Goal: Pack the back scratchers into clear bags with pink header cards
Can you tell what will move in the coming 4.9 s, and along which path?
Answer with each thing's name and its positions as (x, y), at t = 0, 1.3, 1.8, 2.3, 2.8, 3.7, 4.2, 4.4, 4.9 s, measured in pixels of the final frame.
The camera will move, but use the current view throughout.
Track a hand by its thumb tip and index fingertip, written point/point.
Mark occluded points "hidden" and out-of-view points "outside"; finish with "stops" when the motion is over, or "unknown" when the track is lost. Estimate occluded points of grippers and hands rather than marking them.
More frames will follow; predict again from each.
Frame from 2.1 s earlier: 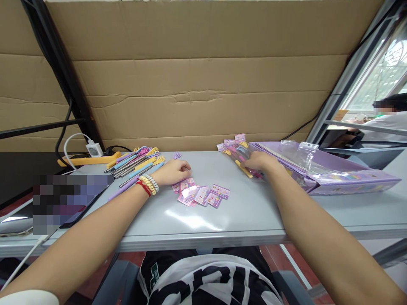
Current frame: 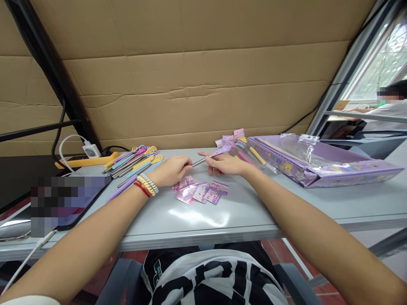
purple claw back scratcher with telescopic metal shaft: (210, 157) (206, 161) (208, 162) (208, 163) (206, 159) (209, 159) (208, 153) (224, 131) (213, 140)
left hand: (191, 166)/(191, 169) (193, 182)/(179, 185) (196, 181)/(181, 182) (193, 178)/(182, 178) (193, 194)/(183, 184) (158, 169)/(152, 168) (160, 168)/(155, 168) (165, 165)/(160, 166) (161, 166)/(156, 167)
right hand: (203, 159)/(199, 160) (209, 166)/(215, 170) (213, 170)/(215, 166) (213, 170)/(217, 169) (212, 163)/(214, 168) (210, 162)/(220, 169) (215, 158)/(214, 160) (221, 141)/(220, 141) (218, 143)/(219, 152)

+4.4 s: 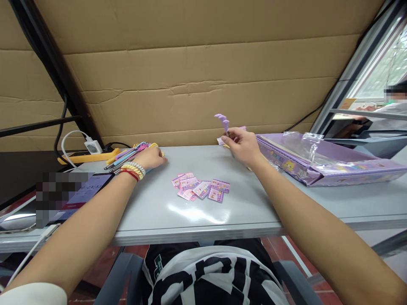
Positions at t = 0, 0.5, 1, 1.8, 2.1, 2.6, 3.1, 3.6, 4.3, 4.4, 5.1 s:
purple claw back scratcher with telescopic metal shaft: (226, 128) (215, 137) (212, 145) (211, 149) (211, 149) (215, 139) (217, 137) (224, 141) (217, 144) (217, 144) (219, 140)
purple handle sleeve: (122, 185) (122, 185) (122, 185) (127, 180) (129, 181) (159, 173) (173, 167) (183, 156) (183, 158) (183, 158) (181, 153)
right hand: (222, 139)/(221, 138) (219, 141)/(221, 150) (216, 148)/(217, 154) (214, 153)/(218, 158) (214, 153)/(218, 158) (218, 144)/(220, 150) (218, 143)/(221, 149) (223, 138)/(223, 138) (222, 142)/(216, 141) (222, 141)/(217, 140) (224, 134)/(218, 137)

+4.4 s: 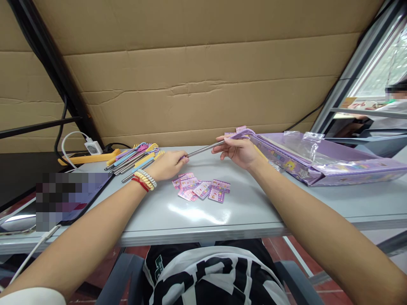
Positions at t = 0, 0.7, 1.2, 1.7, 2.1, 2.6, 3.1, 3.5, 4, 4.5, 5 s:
purple claw back scratcher with telescopic metal shaft: (218, 144) (220, 140) (223, 139) (223, 141) (213, 146) (213, 150) (221, 155) (218, 156) (217, 159) (217, 163) (216, 163)
purple handle sleeve: (183, 158) (181, 153) (182, 158) (184, 159) (180, 158) (175, 157) (191, 161) (191, 161) (196, 165) (197, 168) (200, 169)
left hand: (188, 159)/(188, 161) (185, 154)/(188, 153) (188, 157)/(189, 162) (192, 159)/(189, 168) (186, 158)/(182, 166) (182, 157)/(175, 162) (192, 163)/(192, 163) (195, 162)/(192, 167) (198, 165)/(195, 172) (200, 169)/(195, 176) (200, 171)/(193, 174)
right hand: (222, 141)/(217, 140) (224, 134)/(219, 137) (228, 133)/(222, 136) (228, 134)/(222, 137) (227, 134)/(229, 136) (224, 143)/(232, 152) (232, 144)/(240, 153) (231, 145)/(234, 152) (227, 150)/(230, 155) (225, 156)/(229, 157) (224, 157)/(228, 163)

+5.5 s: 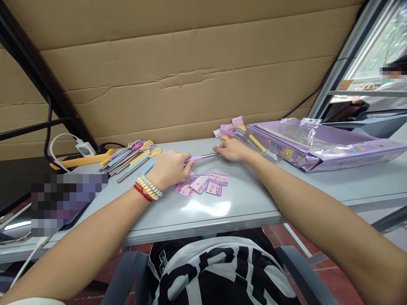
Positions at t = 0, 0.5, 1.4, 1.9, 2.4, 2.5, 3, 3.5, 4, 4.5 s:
purple handle sleeve: (193, 159) (183, 154) (191, 162) (196, 165) (194, 163) (194, 163) (195, 163) (194, 162) stops
left hand: (193, 161)/(187, 164) (185, 155)/(178, 159) (191, 167)/(191, 166) (197, 171)/(202, 164) (195, 166)/(190, 172) (195, 165)/(190, 173) (195, 166)/(191, 174) (196, 164)/(193, 170) (192, 160)/(188, 164) (196, 161)/(193, 169)
right hand: (213, 148)/(224, 157) (207, 161)/(215, 159) (211, 161)/(218, 161) (217, 158)/(221, 157) (214, 157)/(221, 157) (214, 157)/(221, 157) (213, 156)/(221, 158) (217, 157)/(221, 156) (215, 155)/(218, 155) (212, 156)/(216, 155)

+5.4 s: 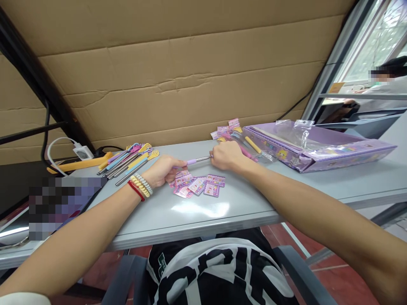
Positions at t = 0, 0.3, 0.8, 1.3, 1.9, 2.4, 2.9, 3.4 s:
purple claw back scratcher with telescopic metal shaft: (203, 158) (202, 160) (203, 158) (196, 154) (207, 127) (223, 124) (193, 143) (209, 125)
purple handle sleeve: (189, 163) (187, 163) (189, 162) (176, 156) (120, 155) (109, 144) (106, 147) (104, 149)
left hand: (188, 163)/(186, 171) (188, 164)/(184, 170) (192, 164)/(188, 172) (177, 158)/(177, 159) (156, 144)/(158, 147) (137, 141)/(138, 143) (183, 148)/(181, 150) (140, 136)/(137, 147)
right hand: (212, 156)/(217, 158) (210, 159)/(214, 161) (208, 155)/(215, 157) (209, 151)/(208, 155) (250, 109)/(249, 116) (309, 101)/(302, 110) (198, 138)/(202, 146) (278, 107)/(273, 112)

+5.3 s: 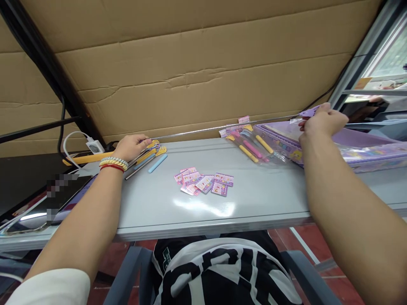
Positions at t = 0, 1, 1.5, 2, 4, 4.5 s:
purple claw back scratcher with telescopic metal shaft: (229, 126) (201, 144) (201, 151) (196, 157) (196, 164) (197, 164)
left hand: (152, 142)/(151, 145) (194, 149)/(189, 155) (194, 154)/(196, 154) (190, 160)/(192, 161) (190, 166)/(191, 169) (190, 167)/(192, 169)
right hand: (327, 105)/(315, 111) (206, 141)/(211, 151) (205, 151)/(216, 157) (216, 177)/(225, 168) (286, 141)/(289, 150) (285, 143)/(288, 150)

